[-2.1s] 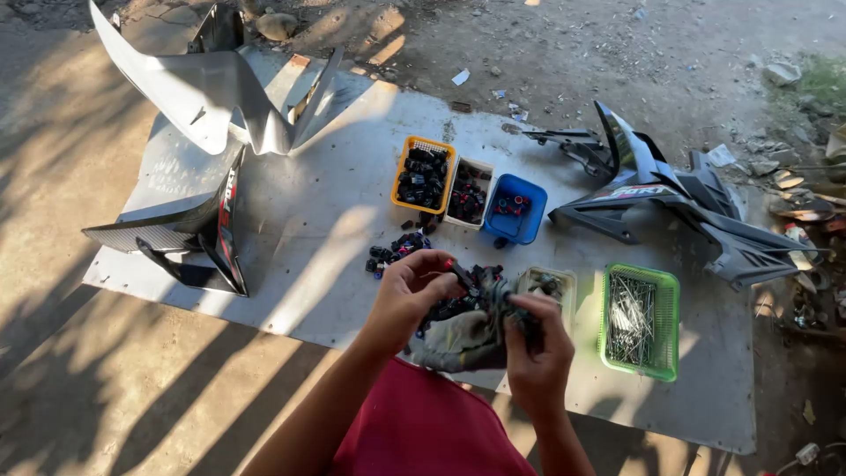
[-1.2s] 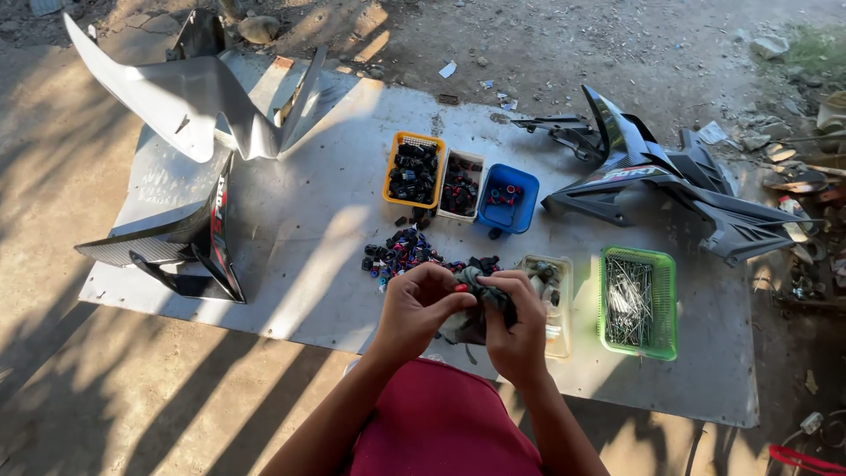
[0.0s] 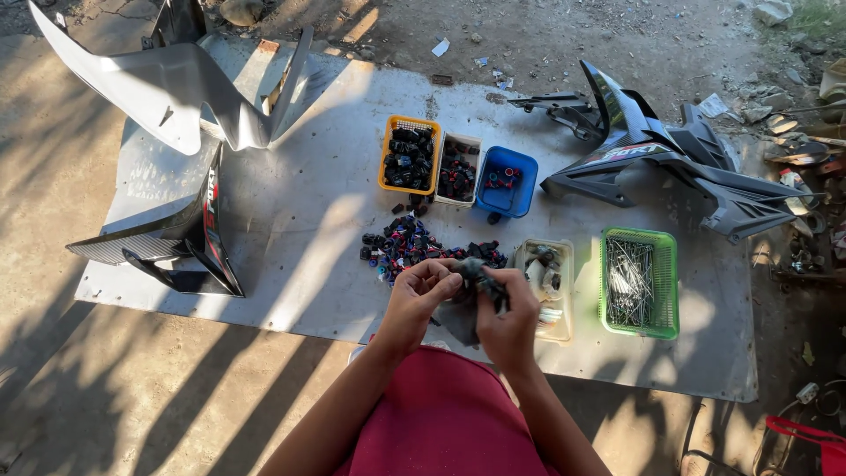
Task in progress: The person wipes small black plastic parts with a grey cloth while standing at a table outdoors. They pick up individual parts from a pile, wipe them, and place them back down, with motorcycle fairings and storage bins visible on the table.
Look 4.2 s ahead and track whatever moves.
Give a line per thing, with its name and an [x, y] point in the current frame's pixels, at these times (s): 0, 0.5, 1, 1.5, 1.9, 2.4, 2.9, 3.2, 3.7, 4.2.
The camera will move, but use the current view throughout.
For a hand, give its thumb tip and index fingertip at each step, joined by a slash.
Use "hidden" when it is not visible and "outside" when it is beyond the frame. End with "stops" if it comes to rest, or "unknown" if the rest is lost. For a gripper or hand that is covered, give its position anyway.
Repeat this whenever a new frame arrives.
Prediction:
grey cloth: [468, 299] [488, 293] [480, 281] [476, 296] [481, 296] [466, 272] [466, 260] [468, 266] [481, 258] [470, 270]
small black and red plastic part: [459, 275] [463, 270] [461, 272] [463, 275] [465, 276] [467, 278] [443, 194] hidden hidden hidden
small black and red plastic part: hidden hidden hidden hidden hidden hidden hidden hidden [468, 241] [475, 275]
left hand: [456, 277]/[447, 288] [451, 262]/[450, 274] [454, 264]/[453, 274] [473, 290]/[468, 281] [471, 294]/[466, 283] [467, 279]/[464, 271] [454, 195]/[447, 195] [478, 234]/[475, 225] [475, 246]/[471, 243] [472, 282]/[470, 285]
right hand: [482, 287]/[481, 273] [508, 280]/[517, 278] [478, 278]/[480, 263] [481, 290]/[475, 279] [490, 291]/[490, 284] [475, 280]/[475, 270] [504, 257]/[509, 249] [492, 270]/[476, 265] [493, 263]/[497, 250] [486, 276]/[484, 262]

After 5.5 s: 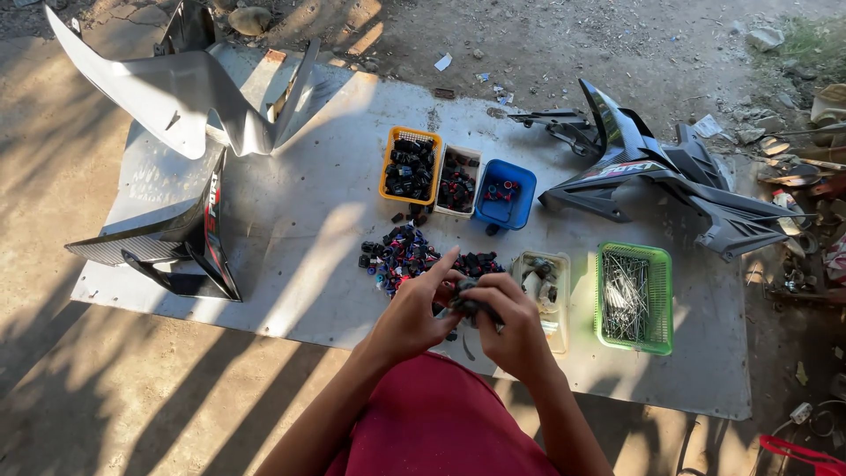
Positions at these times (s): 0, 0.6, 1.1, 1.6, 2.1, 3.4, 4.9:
grey cloth: [468, 301] [473, 318] [489, 305] [491, 327] [483, 308] [466, 296] [484, 275]
small black and red plastic part: [451, 297] [462, 293] [472, 290] [465, 285] [458, 281] hidden hidden
left hand: [461, 313]/[459, 248] [461, 300]/[490, 255] [468, 311]/[484, 257] [471, 303]/[499, 282] [470, 295]/[473, 278] [464, 227]/[462, 228] [479, 282]/[484, 275]
right hand: [478, 305]/[461, 298] [467, 317]/[454, 317] [489, 298]/[486, 283] [499, 301]/[498, 298] [487, 306]/[494, 283] [478, 298]/[476, 279] [494, 277]/[490, 273]

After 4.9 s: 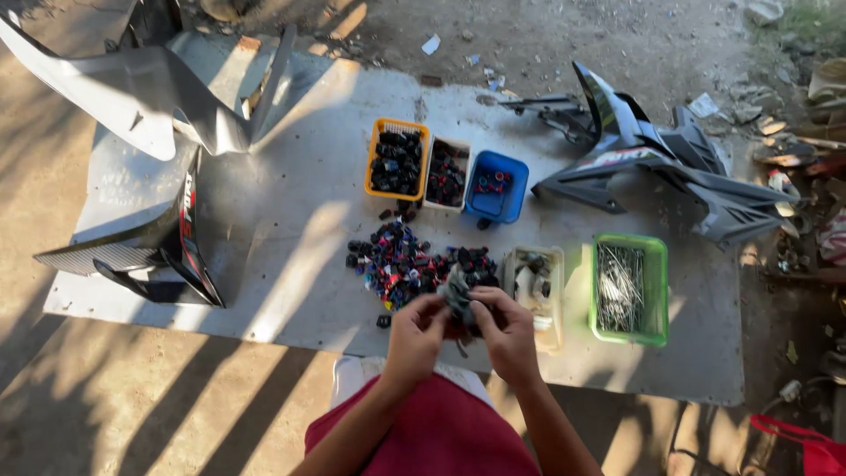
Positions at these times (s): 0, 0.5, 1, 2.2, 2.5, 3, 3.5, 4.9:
grey cloth: [459, 301] [463, 302] [461, 299] [468, 293] [455, 301] [447, 287] [457, 290] [472, 331]
left hand: [453, 310]/[459, 300] [451, 298]/[457, 287] [459, 302]/[473, 293] [458, 298]/[447, 291] [435, 304]/[432, 297] [432, 215]/[428, 219] [448, 257]/[444, 251] [465, 299]/[459, 273]
right hand: [470, 304]/[465, 300] [460, 306]/[460, 296] [477, 291]/[468, 282] [480, 305]/[479, 298] [471, 299]/[467, 294] [480, 293]/[483, 287] [476, 298]/[475, 292] [481, 316]/[469, 311]

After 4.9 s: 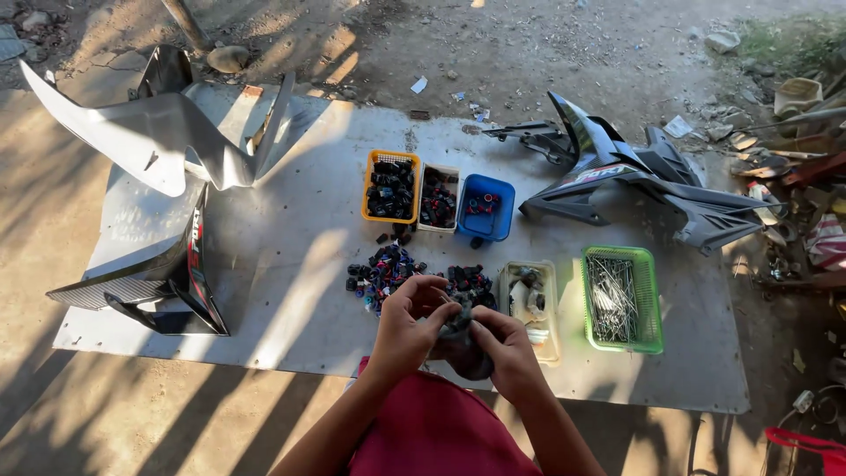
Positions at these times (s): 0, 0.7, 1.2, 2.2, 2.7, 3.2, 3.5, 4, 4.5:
grey cloth: [464, 341] [452, 306] [449, 295] [445, 295] [480, 305] [449, 331] [455, 320] [455, 301] [458, 295]
small blue plastic part: [453, 305] [445, 298] [435, 303] [431, 307] [422, 287] [439, 293] [459, 247] [490, 172] [490, 172]
left hand: [455, 309]/[448, 285] [439, 300]/[447, 293] [435, 299]/[440, 302] [430, 307]/[436, 306] [416, 294]/[421, 290] [436, 298]/[438, 297] [451, 255]/[452, 260] [468, 217]/[459, 219] [458, 269]/[456, 258]
right hand: [472, 326]/[460, 321] [453, 312]/[450, 295] [442, 306]/[441, 308] [453, 306]/[433, 304] [490, 298]/[477, 279] [448, 317]/[438, 323] [466, 281]/[455, 290] [467, 304]/[463, 301] [476, 291]/[470, 294]

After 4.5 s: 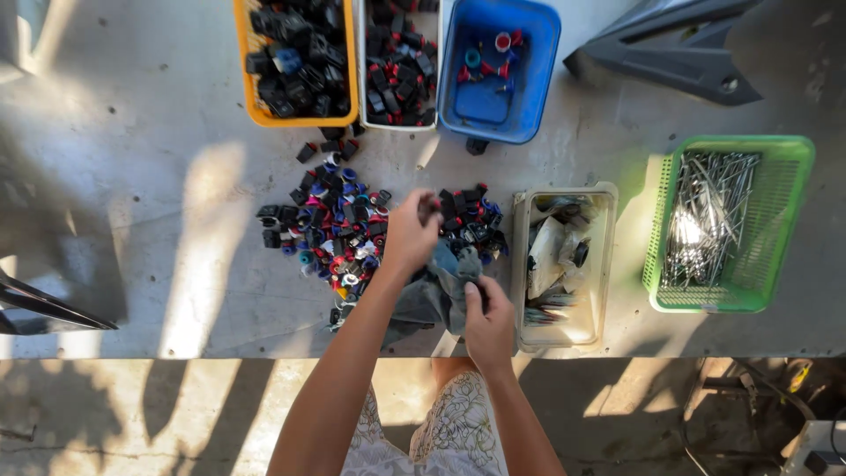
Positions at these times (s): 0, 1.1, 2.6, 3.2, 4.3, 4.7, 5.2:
grey cloth: [439, 291] outside outside outside outside outside [439, 320]
small black and red plastic part: [428, 209] outside hidden hidden outside outside [347, 281]
left hand: [440, 218]/[437, 198] outside outside outside outside outside [356, 271]/[361, 260]
right hand: [470, 284]/[460, 283] outside outside outside outside outside [481, 323]/[473, 309]

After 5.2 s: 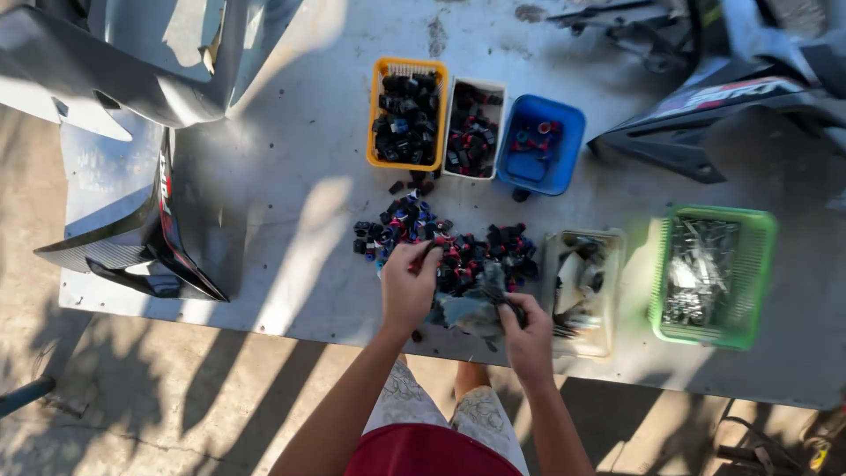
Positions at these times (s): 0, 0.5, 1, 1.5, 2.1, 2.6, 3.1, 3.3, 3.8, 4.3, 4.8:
grey cloth: [476, 304] [487, 290] [490, 289] [472, 323] [439, 382] [443, 459] outside outside outside outside outside
small black and red plastic part: hidden hidden [489, 229] [460, 315] [414, 379] [434, 423] [457, 424] [459, 421] [471, 414] [454, 430] outside
left hand: [434, 248]/[435, 245] [487, 188]/[488, 187] [499, 235]/[492, 228] [460, 322]/[466, 313] [424, 392]/[426, 372] [427, 432]/[429, 418] [457, 420]/[469, 403] [464, 415]/[474, 403] [466, 423]/[468, 401] [453, 461]/[446, 404] outside/[453, 474]
right hand: [506, 308]/[501, 299] [509, 287]/[520, 271] [513, 288]/[521, 266] [475, 350]/[473, 335] [437, 407]/[425, 404] [452, 452]/[452, 440] outside outside outside outside outside

